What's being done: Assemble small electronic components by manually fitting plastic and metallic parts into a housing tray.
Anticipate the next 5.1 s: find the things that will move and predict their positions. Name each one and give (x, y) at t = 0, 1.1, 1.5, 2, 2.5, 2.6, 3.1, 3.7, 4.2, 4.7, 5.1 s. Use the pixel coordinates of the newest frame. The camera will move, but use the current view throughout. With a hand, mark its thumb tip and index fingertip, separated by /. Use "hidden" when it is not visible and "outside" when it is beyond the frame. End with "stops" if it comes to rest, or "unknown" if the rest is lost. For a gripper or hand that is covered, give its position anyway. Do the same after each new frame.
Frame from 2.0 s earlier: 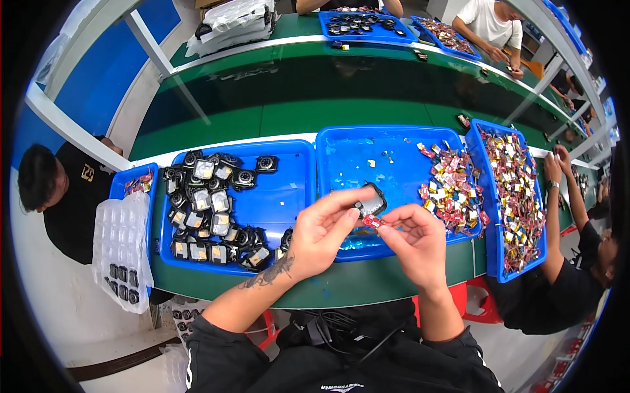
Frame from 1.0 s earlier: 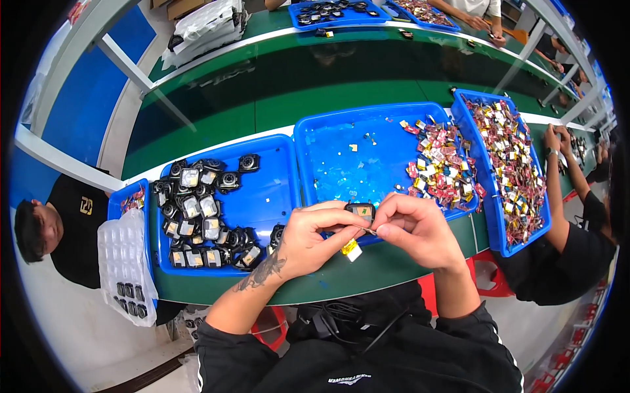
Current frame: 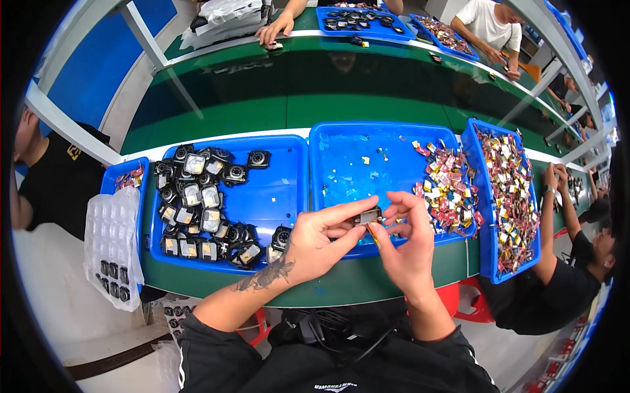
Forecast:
black square watch housing: (368, 216) (394, 109) stops
red circuit board with battery: (374, 226) (394, 106) stops
black square watch housing: hidden (318, 173) (339, 196) (336, 186) (350, 208) (354, 211) (331, 201) (319, 197) (314, 178) (313, 192) (340, 202)
red circuit board with battery: hidden hidden (412, 210) (416, 194) (376, 230) (378, 231) (354, 212) (361, 236) (373, 222) (358, 228) (358, 211)
left hand: (361, 232)/(369, 200) (301, 162)/(324, 153) (342, 198)/(341, 164) (356, 216)/(363, 188) (367, 235)/(368, 225) (367, 234)/(368, 224) (350, 220)/(352, 211) (334, 212)/(337, 204) (345, 207)/(332, 203) (334, 217)/(337, 203) (338, 200)/(342, 173)
right hand: (373, 225)/(388, 198) (413, 197)/(417, 191) (412, 211)/(414, 205) (417, 204)/(415, 197) (382, 221)/(380, 219) (378, 220)/(377, 222) (357, 220)/(355, 206) (359, 218)/(344, 202) (383, 213)/(375, 203) (364, 224)/(358, 215) (362, 220)/(360, 210)

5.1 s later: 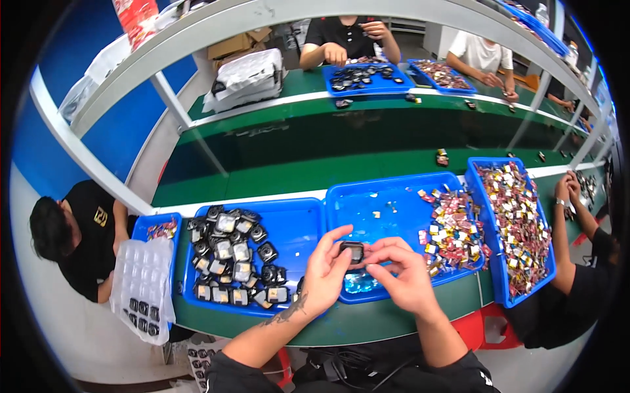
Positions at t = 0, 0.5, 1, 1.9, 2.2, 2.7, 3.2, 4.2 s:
black square watch housing: (351, 253) (348, 247) (362, 244) (370, 248) (369, 248) (361, 246) (363, 251) (368, 249)
left hand: (350, 251)/(352, 227) (346, 245)/(351, 232) (356, 255)/(363, 237) (360, 261)/(369, 242) (355, 260)/(362, 238) (359, 266)/(369, 249) (365, 268)/(370, 252) (369, 269)/(371, 244)
right hand: (371, 266)/(369, 258) (369, 261)/(365, 251) (370, 254)/(372, 249) (370, 259)/(385, 255) (364, 258)/(384, 239) (383, 266)/(384, 255) (391, 271)/(391, 265) (380, 264)/(393, 246)

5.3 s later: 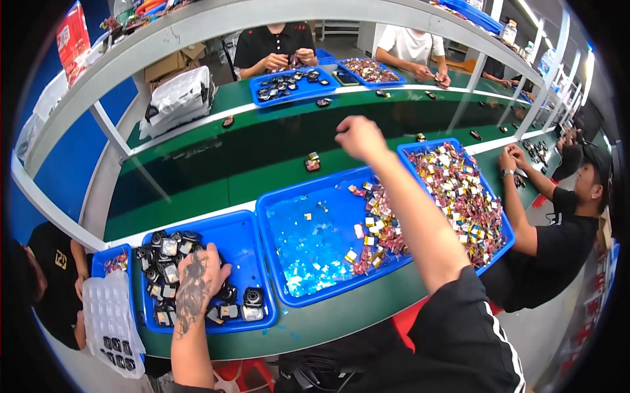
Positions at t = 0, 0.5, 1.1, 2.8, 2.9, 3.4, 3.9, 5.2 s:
black square watch housing: hidden (268, 249) (289, 260) (287, 260) (288, 262) (290, 263) (287, 259) (304, 253)
red circuit board with battery: hidden hidden (329, 262) (308, 265) (310, 266) (312, 268) (314, 276) (306, 277)
left hand: (229, 271)/(209, 255) (269, 242)/(266, 225) (313, 275)/(314, 257) (310, 274)/(307, 269) (310, 273)/(307, 270) (314, 276)/(310, 269) (313, 271)/(308, 266) (299, 270)/(301, 242)
right hand: (339, 139)/(343, 132) (406, 180)/(409, 173) (336, 249)/(328, 244) (335, 255)/(336, 250) (336, 255)/(337, 250) (316, 267)/(317, 261) (321, 277)/(320, 272) (309, 261)/(307, 256)

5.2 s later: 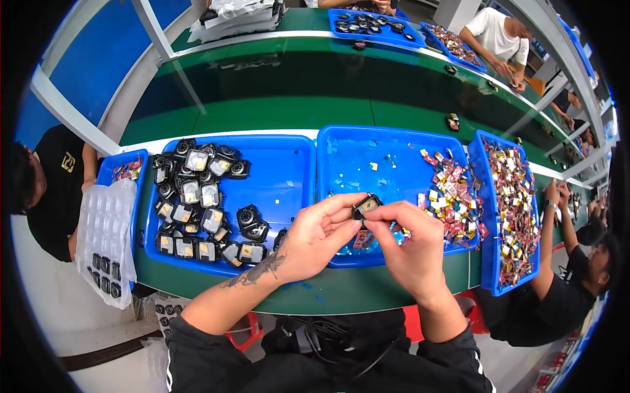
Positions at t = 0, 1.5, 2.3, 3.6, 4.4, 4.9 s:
black square watch housing: (367, 207) (390, 215) (387, 224) (365, 138) (433, 114) (433, 114)
red circuit board with battery: (362, 237) (398, 238) (401, 227) (365, 128) (432, 111) (432, 111)
black square watch housing: hidden hidden hidden hidden (316, 178) (348, 215)
red circuit board with battery: hidden hidden hidden hidden (429, 157) (390, 204)
left hand: (356, 225)/(366, 194) (358, 238)/(379, 214) (364, 238)/(372, 225) (285, 226)/(276, 193) (316, 180)/(310, 161) (362, 231)/(384, 216)
right hand: (373, 220)/(374, 214) (383, 232)/(387, 222) (378, 239)/(394, 223) (389, 137)/(397, 118) (433, 163)/(437, 154) (400, 208)/(393, 205)

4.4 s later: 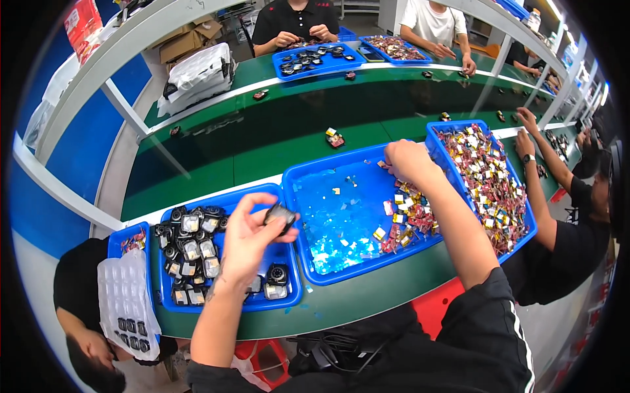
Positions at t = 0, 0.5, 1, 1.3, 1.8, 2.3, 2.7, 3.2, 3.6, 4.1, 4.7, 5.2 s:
black square watch housing: (281, 218) (309, 237) (298, 237) (309, 243) (299, 239) (283, 231) (292, 233) (296, 234) (313, 229) (315, 230) (303, 227) (362, 239)
red circuit board with battery: (387, 165) (343, 219) (332, 250) (348, 250) (329, 255) (339, 253) (301, 254) (306, 259) (313, 246) (317, 249) (316, 247) (379, 248)
left hand: (280, 219)/(272, 205) (332, 250)/(343, 232) (330, 259)/(330, 249) (339, 266)/(338, 258) (331, 257)/(329, 249) (301, 229)/(304, 209) (307, 235)/(299, 215) (313, 236)/(313, 222) (318, 240)/(324, 219) (323, 244)/(329, 224) (310, 235)/(312, 213) (305, 263)/(315, 251)
right hand: (392, 169)/(394, 159) (360, 221)/(354, 221) (336, 255)/(337, 243) (340, 251)/(342, 252) (343, 237)/(340, 227) (351, 240)/(345, 233) (316, 259)/(313, 252) (328, 248)/(322, 237) (333, 240)/(334, 236) (334, 240)/(333, 234) (343, 255)/(349, 238) (327, 254)/(326, 251)

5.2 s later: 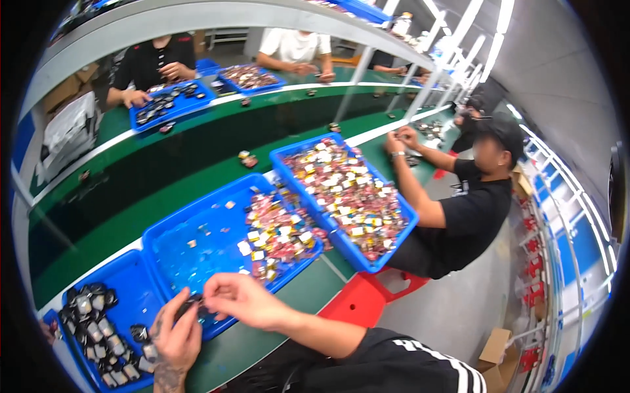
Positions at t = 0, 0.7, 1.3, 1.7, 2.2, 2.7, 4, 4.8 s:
black square watch housing: (190, 305) (179, 296) (185, 297) (180, 301) (176, 186) (137, 215) stops
red circuit board with battery: (207, 310) (183, 300) (182, 303) (176, 305) (172, 186) (132, 215) stops
black square watch housing: (140, 333) (140, 333) (140, 333) (140, 333) (140, 333) (142, 329) (152, 290) (173, 303)
red circuit board with battery: hidden hidden hidden hidden hidden hidden (210, 270) (220, 302)
left hand: (190, 316)/(193, 303) (212, 301)/(214, 287) (215, 300)/(200, 271) (212, 297)/(197, 276) unknown
right hand: (205, 304)/(204, 300) (218, 293)/(220, 278) (220, 292)/(216, 265) (218, 287)/(206, 264) (191, 183)/(197, 164) (155, 322)/(150, 307) (215, 263)/(211, 258) (210, 270)/(209, 265)

